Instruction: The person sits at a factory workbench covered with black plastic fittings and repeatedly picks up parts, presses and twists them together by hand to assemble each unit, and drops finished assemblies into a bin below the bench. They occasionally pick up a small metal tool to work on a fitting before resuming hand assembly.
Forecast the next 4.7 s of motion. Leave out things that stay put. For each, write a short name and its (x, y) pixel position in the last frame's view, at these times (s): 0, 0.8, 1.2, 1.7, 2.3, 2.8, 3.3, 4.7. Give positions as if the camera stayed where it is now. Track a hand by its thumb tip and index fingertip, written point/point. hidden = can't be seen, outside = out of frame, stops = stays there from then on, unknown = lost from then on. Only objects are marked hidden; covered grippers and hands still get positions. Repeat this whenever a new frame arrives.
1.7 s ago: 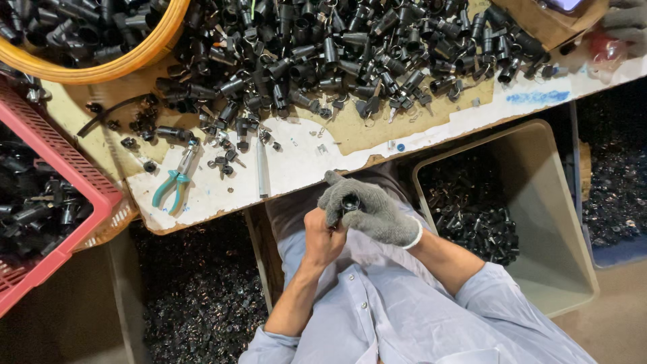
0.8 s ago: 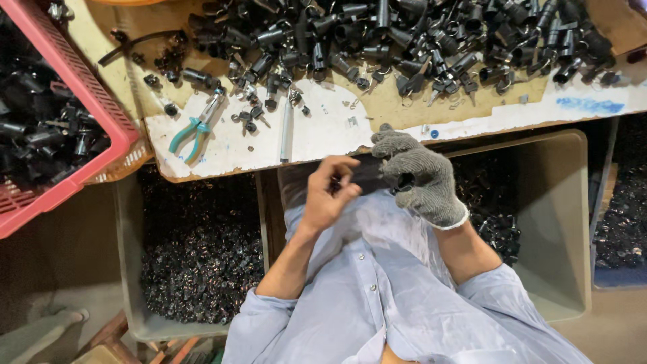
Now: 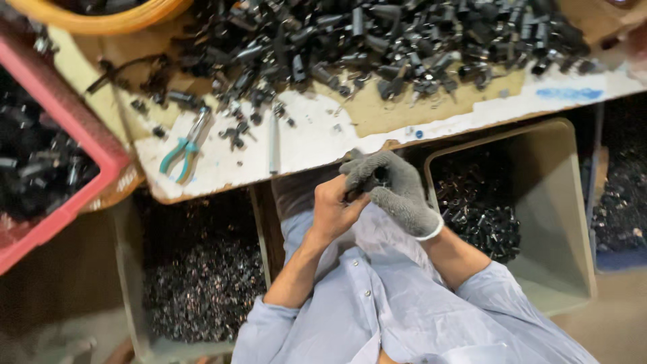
black plastic lock housing: (379, 175) hidden hidden hidden hidden (396, 173) (377, 185) (381, 179)
keys on a ring: hidden (336, 195) (335, 180) (333, 185) (355, 193) (364, 187) (360, 184) hidden
left hand: (367, 196)/(362, 185) (337, 192)/(330, 206) (322, 173)/(328, 184) (317, 173)/(325, 189) (358, 198)/(352, 197) (363, 192)/(350, 202) (366, 189)/(358, 201) (313, 177)/(321, 176)
right hand: (368, 194)/(361, 180) (467, 146)/(444, 153) (354, 186)/(347, 174) (354, 186)/(355, 195) (360, 195)/(367, 193) (403, 137)/(406, 154) (387, 143)/(382, 156) (365, 177)/(374, 157)

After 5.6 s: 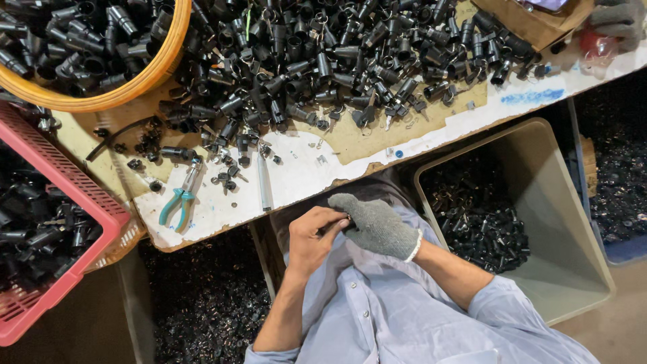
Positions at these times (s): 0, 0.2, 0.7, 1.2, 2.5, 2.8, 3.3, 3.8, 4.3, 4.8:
small black switch cap: hidden hidden hidden hidden hidden hidden (263, 161) (296, 214) (327, 208) hidden
black plastic lock housing: (301, 114) (301, 114) (301, 114) (301, 114) (301, 114) (301, 114) (301, 114) (309, 114) (330, 204) (328, 214)
left hand: (346, 223)/(344, 215) (342, 226)/(341, 219) (341, 223)/(339, 215) (341, 228)/(340, 221) (301, 187)/(287, 175) (279, 152)/(262, 143) (271, 165)/(261, 152) (292, 212)/(291, 212) (326, 210)/(321, 203) (328, 210)/(325, 202)
right hand: (347, 227)/(335, 199) (346, 232)/(334, 198) (348, 225)/(332, 192) (346, 234)/(330, 198) (426, 187)/(426, 178) (364, 182)/(364, 178) (315, 130)/(313, 106) (302, 126)/(303, 101) (324, 215)/(328, 194) (330, 211)/(314, 183)

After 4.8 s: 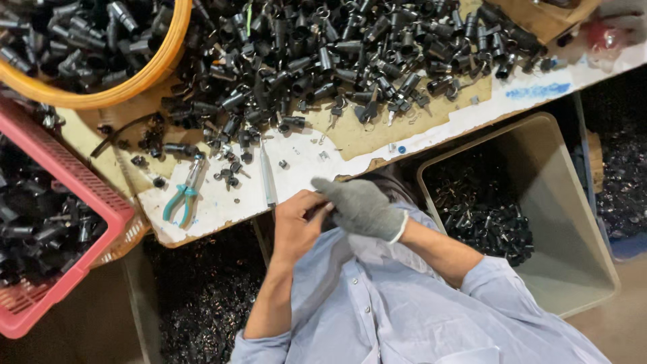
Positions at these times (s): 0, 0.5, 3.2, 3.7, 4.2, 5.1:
silver metal rod tool: (268, 175) (268, 175) (268, 175) (268, 175) (268, 175) (252, 166)
heap of black lock housings: (337, 55) (337, 55) hidden hidden (298, 106) (298, 106)
left hand: (330, 206)/(327, 198) (321, 192)/(316, 182) (338, 160)/(320, 142) (341, 158)/(323, 138) (343, 158)/(325, 137) (265, 171)/(258, 162)
right hand: (332, 207)/(317, 179) (429, 184)/(430, 178) unknown

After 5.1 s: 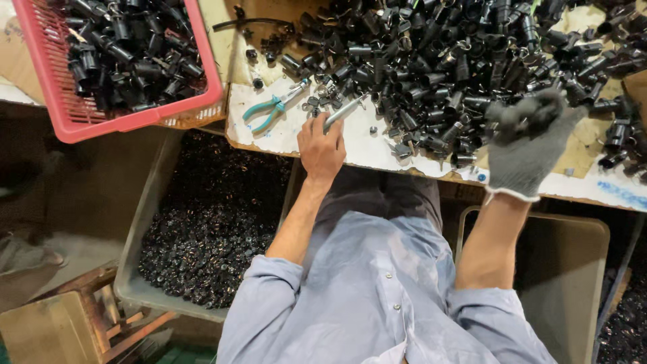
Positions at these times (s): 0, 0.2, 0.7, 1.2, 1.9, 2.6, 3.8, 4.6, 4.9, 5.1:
black plastic lock housing: (534, 119) (509, 149) (458, 209) (413, 192) (440, 204) (426, 196) (434, 217) (434, 213) (429, 208) (429, 208)
handful of small black switch caps: hidden hidden hidden hidden hidden hidden (258, 222) (250, 216) (277, 197) (349, 198)
left hand: (342, 125)/(342, 114) (340, 127)/(340, 114) (413, 215)/(412, 199) (389, 209)/(390, 202) (404, 228)/(405, 229) (381, 203)/(375, 177) (281, 223)/(269, 211) (236, 195)/(247, 190) (272, 178)/(282, 179) (346, 182)/(355, 183)
right hand: (578, 115)/(529, 114) (460, 153)/(457, 174) (442, 199)/(436, 202) (403, 206)/(398, 187) (432, 224)/(420, 216) (420, 209)/(412, 185) (411, 197)/(428, 198) (410, 193)/(429, 193) stops

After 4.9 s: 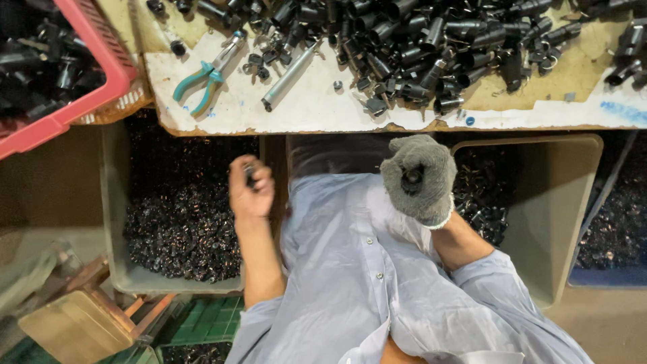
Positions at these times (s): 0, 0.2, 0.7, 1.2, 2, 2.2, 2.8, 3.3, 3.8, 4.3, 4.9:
black plastic lock housing: (412, 179) (414, 171) (396, 179) (386, 176) (407, 174) (397, 174) hidden hidden hidden hidden hidden
handful of small black switch caps: (250, 176) (327, 167) (368, 179) (363, 178) hidden hidden (337, 155) (352, 165) (332, 168) (355, 163) (325, 162)
black plastic lock housing: hidden hidden hidden hidden hidden hidden hidden hidden (513, 88) (378, 162) hidden
left hand: (238, 157)/(250, 154) (319, 151)/(330, 149) (395, 179)/(396, 168) (388, 181)/(390, 171) (406, 178)/(409, 167) (399, 179)/(401, 170) (360, 144)/(367, 136) (351, 151)/(361, 145) (337, 150)/(337, 146) (381, 160)/(383, 151) (321, 141)/(335, 140)
right hand: (386, 160)/(405, 161) (392, 157)/(408, 154) (382, 182)/(397, 147) (382, 187)/(387, 148) (401, 181)/(410, 148) (396, 180)/(399, 147) (422, 175)/(430, 153) (469, 113)/(473, 97) (491, 103)/(493, 82) (371, 164)/(378, 143) (429, 168)/(426, 155)

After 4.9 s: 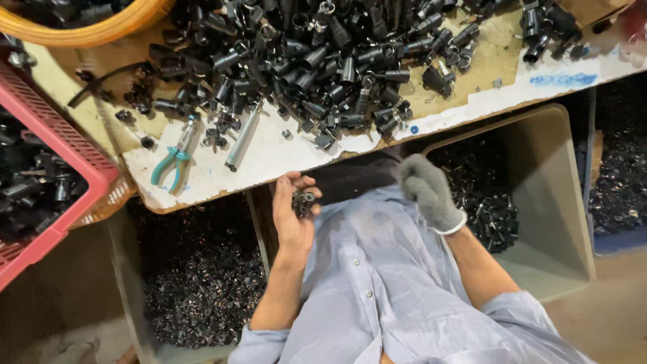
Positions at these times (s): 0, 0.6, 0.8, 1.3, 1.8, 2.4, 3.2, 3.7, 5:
handful of small black switch caps: (302, 201) (310, 197) (305, 201) (322, 197) (310, 200) (318, 195) (308, 188) (302, 184) (336, 214)
black plastic lock housing: hidden (383, 88) (425, 94) (352, 182) (344, 192) (350, 183) hidden hidden hidden
black plastic lock housing: (437, 81) (437, 81) (437, 81) (437, 81) (437, 81) (437, 81) (426, 76) (381, 166) hidden
left hand: (294, 183)/(307, 179) (314, 185)/(318, 180) (302, 187)/(301, 181) (347, 190)/(345, 180) (336, 195)/(336, 185) (330, 183)/(331, 175) (332, 187)/(334, 180) (318, 182)/(317, 174) (330, 199)/(339, 197)
right hand: (404, 179)/(398, 169) (379, 97)/(392, 74) (415, 97)/(413, 85) (344, 193)/(348, 164) (341, 197)/(335, 166) (354, 189)/(347, 160) (413, 83)/(426, 59) (364, 161)/(373, 155) (437, 169)/(436, 157)

